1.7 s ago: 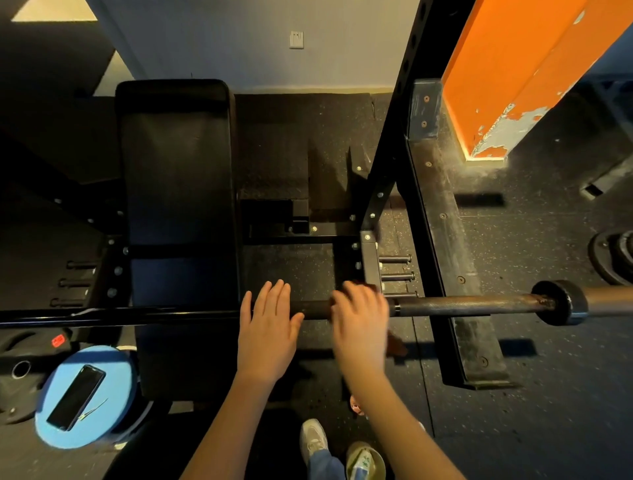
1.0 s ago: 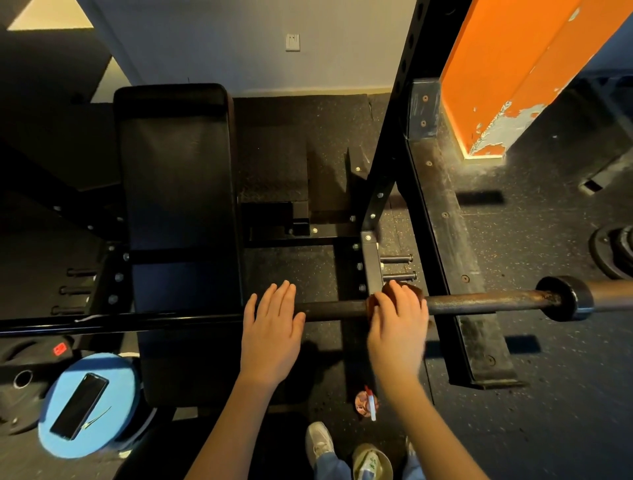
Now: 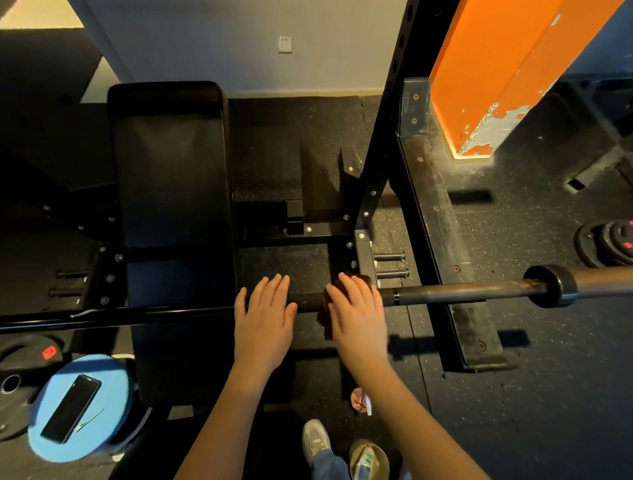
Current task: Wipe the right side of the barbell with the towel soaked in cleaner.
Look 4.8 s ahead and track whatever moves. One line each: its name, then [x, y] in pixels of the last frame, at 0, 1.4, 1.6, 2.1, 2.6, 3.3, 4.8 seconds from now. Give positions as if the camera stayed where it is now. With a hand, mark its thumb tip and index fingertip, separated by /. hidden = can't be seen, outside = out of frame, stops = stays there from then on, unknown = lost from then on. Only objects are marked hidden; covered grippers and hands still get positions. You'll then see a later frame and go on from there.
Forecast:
reddish-brown towel: [341, 305] [359, 305] [349, 293] [326, 301] [318, 302] [301, 300] [340, 291]
left hand: [291, 300]/[283, 273] [292, 295]/[285, 269] [293, 290]/[287, 263] [294, 295]/[288, 267] [270, 298]/[266, 267] [269, 296]/[262, 266] [282, 307]/[272, 277]
right hand: [331, 308]/[332, 288] [364, 300]/[364, 277] [324, 307]/[327, 286] [328, 302]/[328, 285] [317, 302]/[316, 286] [299, 301]/[298, 287] [332, 291]/[332, 283]

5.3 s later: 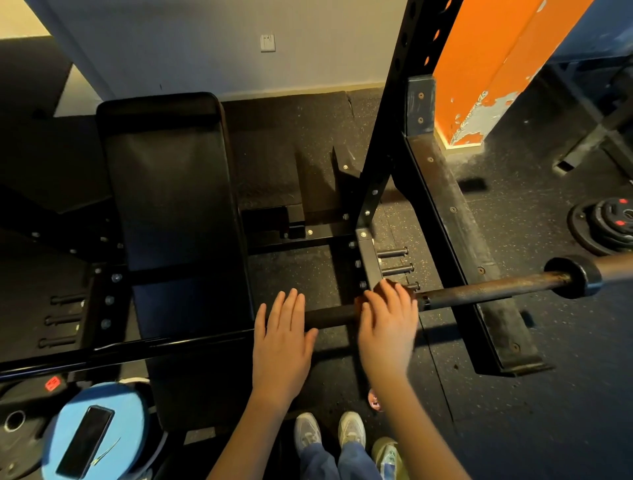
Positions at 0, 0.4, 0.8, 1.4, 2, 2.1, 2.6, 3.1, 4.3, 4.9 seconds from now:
reddish-brown towel: [384, 302] [393, 302] [402, 295] [379, 302] [373, 284] [354, 301] [394, 273] [362, 273] [344, 268] [382, 251]
left hand: [310, 332]/[297, 299] [314, 327]/[299, 300] [314, 311]/[299, 282] [312, 291]/[302, 266] [310, 278]/[301, 257] [311, 275]/[300, 257] [305, 265]/[297, 246] [304, 259]/[296, 244] [290, 253]/[282, 240] [289, 245]/[283, 234]
right hand: [366, 305]/[366, 294] [372, 305]/[372, 296] [382, 306]/[382, 290] [387, 292]/[386, 276] [355, 301]/[353, 281] [368, 297]/[365, 277] [380, 273]/[380, 264] [349, 291]/[348, 271] [336, 273]/[334, 257] [367, 261]/[369, 248]

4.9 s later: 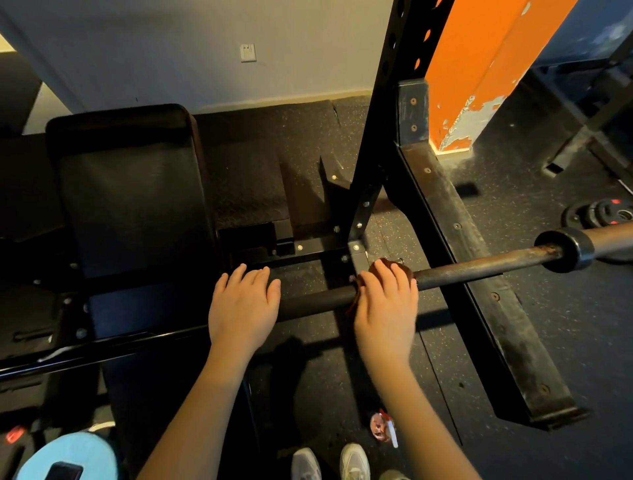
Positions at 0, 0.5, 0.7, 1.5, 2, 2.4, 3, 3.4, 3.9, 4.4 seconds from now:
reddish-brown towel: [381, 280] [385, 284] [371, 305] [362, 306] [375, 320] [363, 329] [318, 352] [328, 352] [325, 354] [316, 367]
left hand: [272, 278]/[266, 264] [272, 278]/[267, 267] [272, 280]/[267, 269] [274, 295]/[269, 284] [254, 319]/[244, 294] [257, 326]/[249, 302] [256, 352]/[249, 320] [251, 379]/[245, 328] [245, 382]/[233, 342] [227, 420]/[223, 360]
right hand: [365, 292]/[365, 276] [359, 292]/[358, 277] [380, 285]/[376, 273] [361, 296]/[364, 282] [332, 316]/[334, 300] [321, 322]/[323, 306] [327, 330]/[324, 314] [335, 336]/[332, 321] [318, 360]/[317, 339] [301, 391]/[296, 361]

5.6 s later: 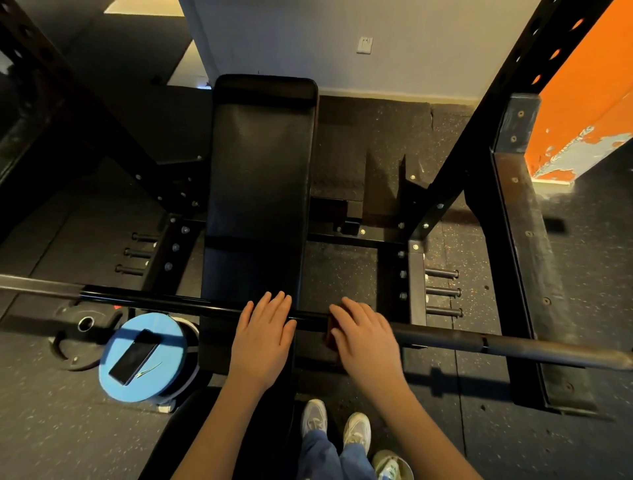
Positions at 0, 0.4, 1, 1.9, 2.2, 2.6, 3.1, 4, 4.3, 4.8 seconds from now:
reddish-brown towel: [336, 327] [310, 335] [313, 356] [313, 360] [273, 354] [248, 351] [224, 350] [191, 357] [204, 342] [181, 344]
left hand: [291, 318]/[288, 287] [282, 341]/[277, 303] [273, 377]/[267, 346] [254, 372]/[248, 337] [246, 379]/[246, 340] [213, 366]/[209, 337] [144, 343]/[131, 318] [135, 333]/[126, 308] stops
right hand: [334, 333]/[334, 308] [306, 334]/[304, 307] [313, 369]/[308, 332] [308, 372]/[307, 337] [265, 351]/[267, 327] [244, 356]/[244, 324] [218, 356]/[219, 321] [183, 344]/[185, 315] [212, 373]/[206, 337] [177, 349]/[178, 318]

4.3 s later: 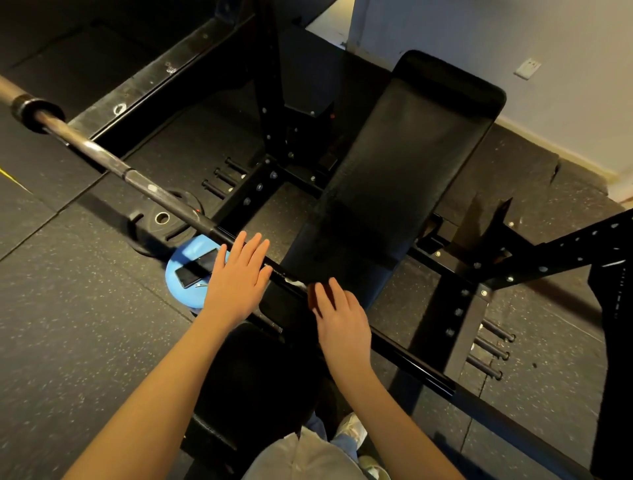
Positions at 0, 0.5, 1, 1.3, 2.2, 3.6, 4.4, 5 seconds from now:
reddish-brown towel: [316, 299] [301, 291] [289, 289] [282, 284] [274, 285] [257, 272] [309, 298] [358, 414]
left hand: [269, 262]/[264, 237] [268, 264]/[263, 238] [257, 253]/[250, 226] [257, 253]/[250, 227] [256, 254]/[252, 227] [242, 249]/[240, 224] [253, 274]/[251, 253] [237, 393]/[239, 366]
right hand: [314, 329]/[320, 295] [298, 295]/[305, 267] [292, 303]/[291, 264] [284, 287]/[286, 261] [275, 271]/[279, 246] [260, 270]/[268, 239] [316, 309]/[316, 279] [359, 412]/[358, 364]

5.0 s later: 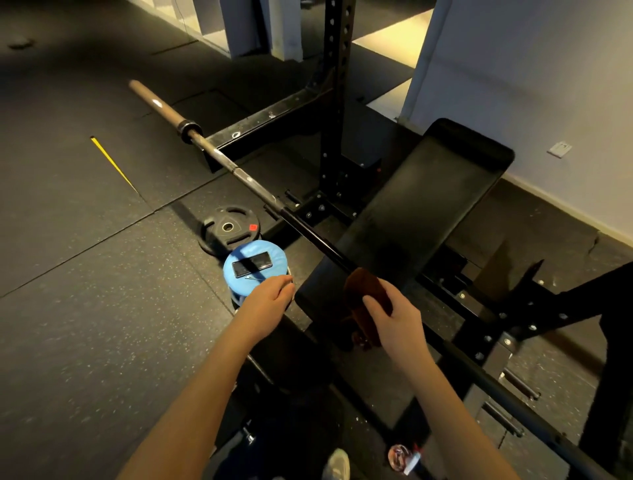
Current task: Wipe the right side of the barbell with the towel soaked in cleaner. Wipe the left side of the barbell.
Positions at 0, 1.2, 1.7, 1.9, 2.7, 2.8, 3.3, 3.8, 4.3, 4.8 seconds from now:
reddish-brown towel: [365, 302] [182, 277] [230, 215] [244, 204] [300, 219] [300, 220] [307, 225] [305, 225] [292, 214] [294, 218]
left hand: [290, 283]/[292, 276] [95, 240]/[126, 228] [178, 186]/[197, 181] [203, 179]/[222, 173] [266, 192]/[279, 189] [267, 194]/[280, 191] [269, 202]/[281, 202] [269, 202]/[276, 202] [252, 215]/[270, 201] [262, 203]/[279, 195]
right hand: [365, 296]/[369, 274] [183, 267]/[214, 247] [235, 207]/[259, 203] [245, 194]/[267, 197] [274, 223]/[286, 215] [287, 230]/[299, 221] [295, 231]/[307, 226] [292, 224]/[304, 223] [274, 216]/[287, 209] [287, 221]/[300, 218]

